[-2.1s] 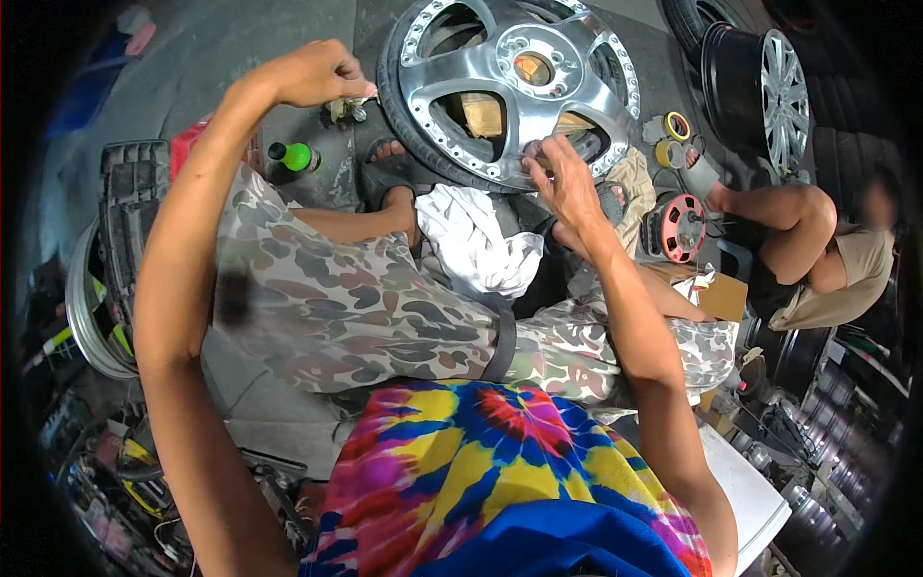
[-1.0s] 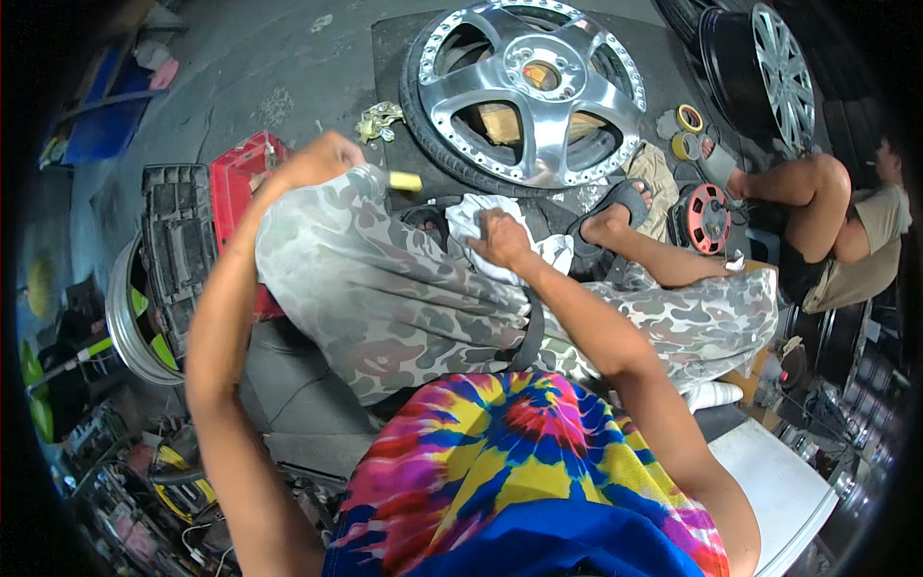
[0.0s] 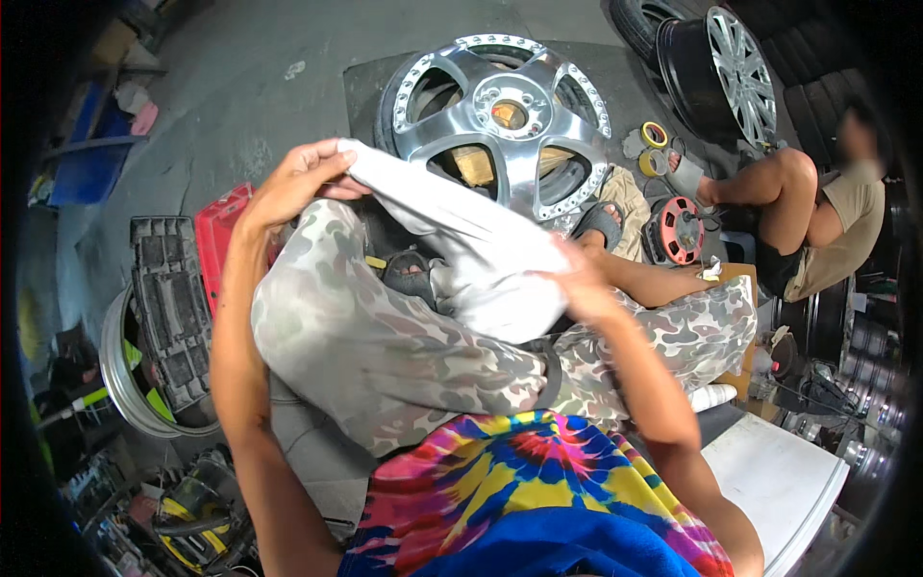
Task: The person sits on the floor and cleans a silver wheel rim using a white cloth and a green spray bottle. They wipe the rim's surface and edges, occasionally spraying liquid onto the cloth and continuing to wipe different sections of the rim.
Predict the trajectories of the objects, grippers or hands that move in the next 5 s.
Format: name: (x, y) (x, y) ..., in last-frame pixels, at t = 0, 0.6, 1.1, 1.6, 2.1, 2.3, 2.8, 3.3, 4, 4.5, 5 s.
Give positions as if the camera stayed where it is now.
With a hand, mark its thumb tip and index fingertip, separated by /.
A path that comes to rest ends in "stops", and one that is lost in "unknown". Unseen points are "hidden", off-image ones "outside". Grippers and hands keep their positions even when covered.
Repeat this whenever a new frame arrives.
white cloth: (469, 242) (459, 236) (891, 248) (769, 156) (480, 270) (507, 267) (441, 216) (418, 289) (331, 218) (300, 197) (327, 219)
grey-beige rag: hidden hidden (487, 285) (487, 285) (487, 285) (487, 285) (487, 285) (487, 285) (476, 293) (477, 299) (490, 306)
left hand: (354, 153)/(364, 166) (477, 56)/(451, 65) (349, 117)/(343, 129) (347, 129)/(335, 136) (399, 96)/(380, 99) (459, 172)/(452, 146) (438, 152)/(446, 162) (398, 272)/(394, 251) (293, 208)/(272, 208) (269, 154)/(248, 164) (253, 199)/(242, 199)
right hand: (533, 274)/(537, 240) (535, 263)/(517, 255) (870, 252)/(873, 244) (819, 225)/(826, 212) (510, 251)/(486, 247) (556, 275)/(526, 250) (573, 241)/(557, 212) (518, 309)/(512, 303) (494, 267)/(497, 264) (448, 281)/(449, 273) (361, 272)/(359, 257)

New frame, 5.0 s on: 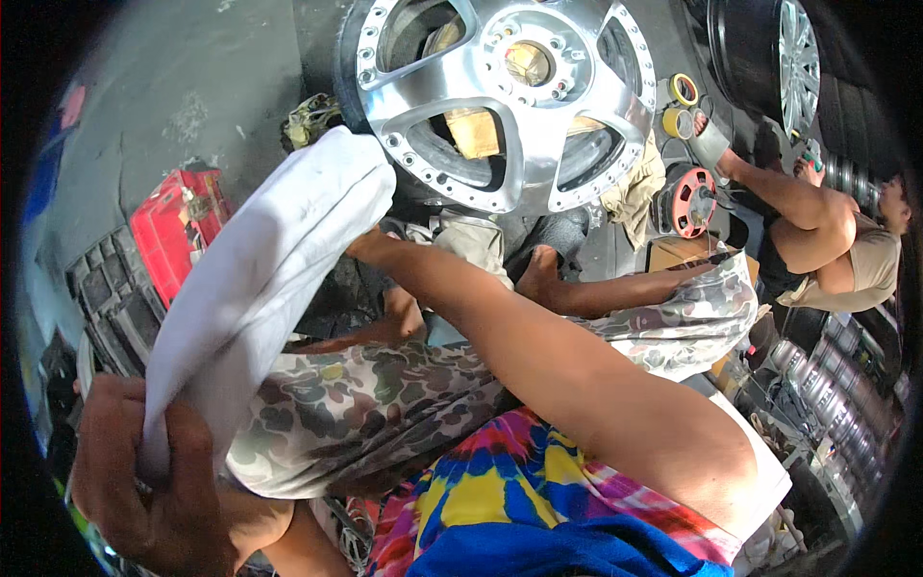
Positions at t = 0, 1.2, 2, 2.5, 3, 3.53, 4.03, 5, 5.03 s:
white cloth: (267, 274) (419, 228) (395, 218) stops
left hand: (163, 372)/(150, 372) (539, 363)/(533, 330) (543, 357)/(556, 336) (538, 354)/(551, 324) (547, 356)/(563, 345) (552, 352)/(560, 339) (550, 348)/(556, 330) (491, 229)/(474, 199) (490, 229)/(474, 198)
right hand: (323, 240)/(318, 218) (642, 151)/(638, 144) (634, 153)/(633, 152) (634, 154)/(632, 154) (619, 173)/(616, 175) (597, 189)/(594, 189) (580, 196)/(575, 197) (551, 199)/(538, 211) (549, 199)/(536, 211)

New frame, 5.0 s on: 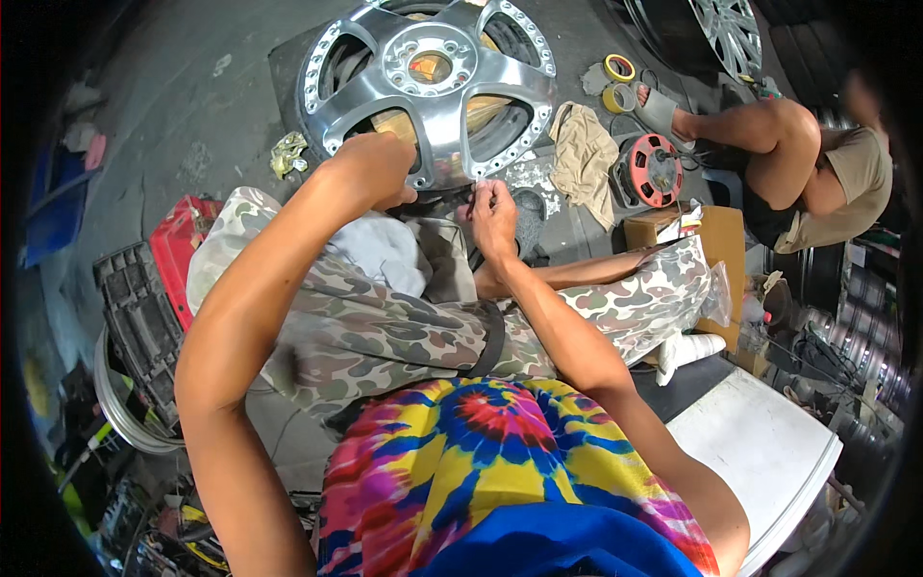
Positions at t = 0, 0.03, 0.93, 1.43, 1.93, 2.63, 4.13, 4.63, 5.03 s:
silver five-spoke wheel rim: (430, 65) (430, 65) (430, 67) (417, 88) (422, 84) stops
left hand: (404, 199)/(389, 180) (404, 199)/(389, 179) (451, 164)/(398, 140) (357, 145)/(347, 103) (378, 119)/(349, 96) (379, 117)/(351, 97) (383, 117)/(355, 92) stops
right hand: (481, 181)/(474, 195) (479, 181)/(472, 196) (525, 55)/(535, 58) (504, 147)/(496, 154) (548, 146)/(551, 147) (539, 157)/(541, 164) (456, 208)/(450, 218) (445, 208)/(437, 217) (448, 203)/(437, 211)

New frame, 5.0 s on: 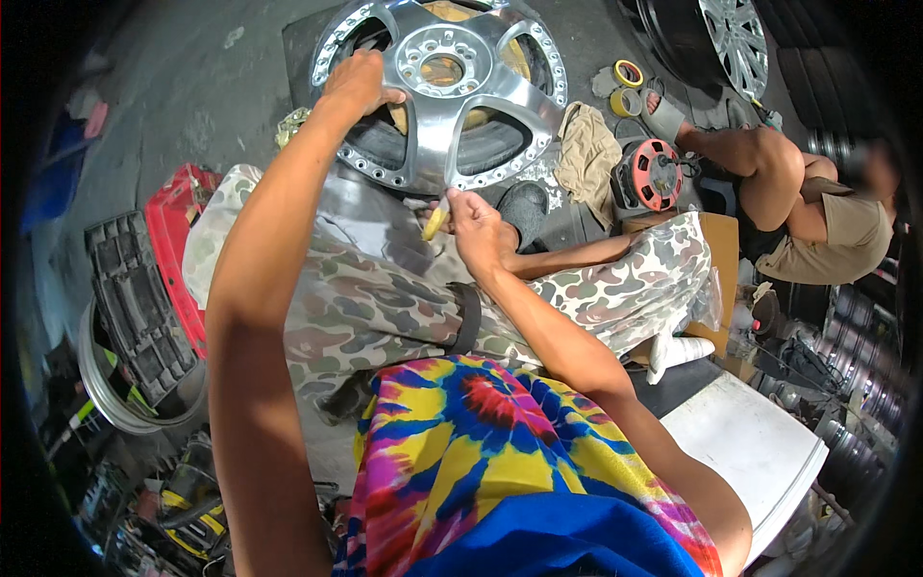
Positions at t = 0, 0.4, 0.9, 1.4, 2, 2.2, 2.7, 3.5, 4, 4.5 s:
left hand: (400, 93)/(374, 66) (466, 154)/(403, 120) (380, 117)/(368, 71) (399, 102)/(370, 73) (400, 100)/(373, 72) (400, 98)/(373, 70) stops
right hand: (456, 188)/(444, 196) (554, 83)/(559, 91) (524, 132)/(518, 142) (562, 136)/(562, 137) (554, 145)/(554, 151) (556, 140)/(557, 146) (551, 148)/(549, 155) (519, 173)/(516, 182) (502, 180)/(496, 190) (474, 187)/(465, 198)

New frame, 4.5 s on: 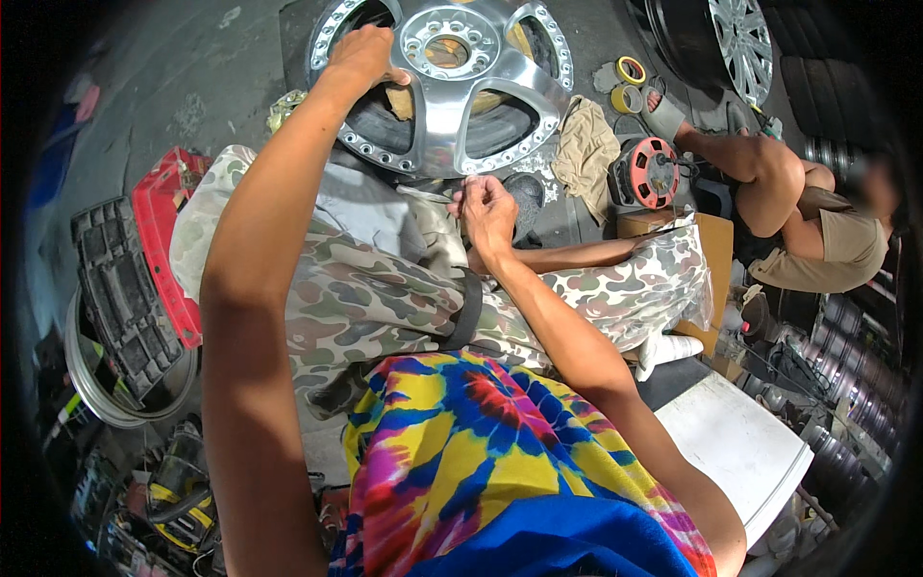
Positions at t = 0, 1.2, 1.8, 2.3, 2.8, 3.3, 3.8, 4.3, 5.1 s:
left hand: (403, 80)/(382, 50) (450, 135)/(404, 87) (390, 81)/(373, 46) (394, 82)/(374, 46) (395, 81)/(376, 46) stops
right hand: (473, 177)/(463, 187) (551, 72)/(561, 79) (573, 117)/(573, 120) (560, 120)/(559, 124) (550, 136)/(545, 141) (527, 151)/(528, 158) (526, 155)/(524, 162) (499, 167)/(501, 178) (480, 170)/(468, 178)

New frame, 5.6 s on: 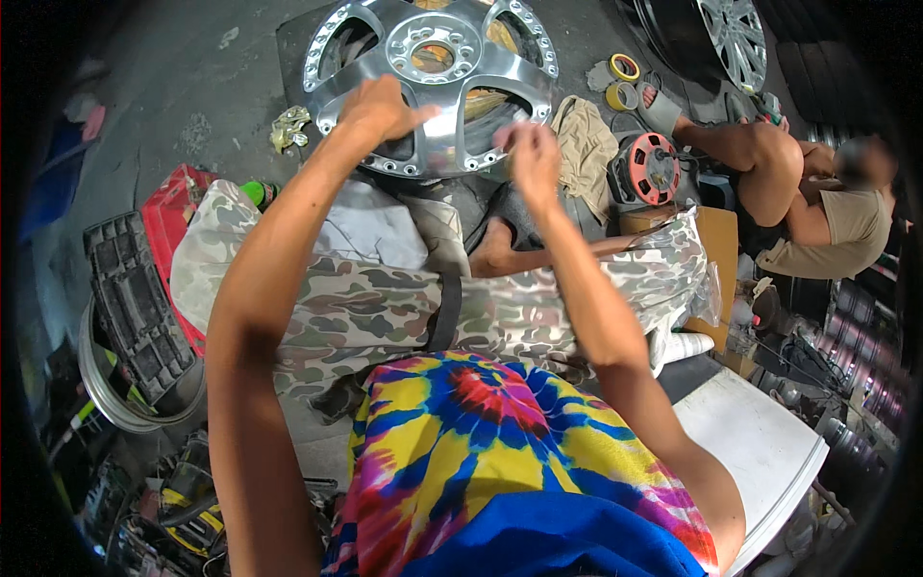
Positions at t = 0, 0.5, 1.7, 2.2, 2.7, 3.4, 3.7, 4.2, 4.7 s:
left hand: (436, 117)/(388, 97) (454, 140)/(399, 90) (382, 103)/(372, 52) (384, 102)/(373, 53) (385, 99)/(375, 55) (386, 100)/(376, 58) (387, 100)/(375, 59) (387, 98)/(377, 62) (381, 18)/(359, 20)
right hand: (518, 123)/(509, 130) (540, 63)/(549, 66) (560, 94)/(563, 101) (550, 112)/(555, 122) (534, 134)/(534, 142) (509, 150)/(504, 164) (508, 148)/(499, 160) (518, 144)/(509, 154) (452, 228)/(473, 220)

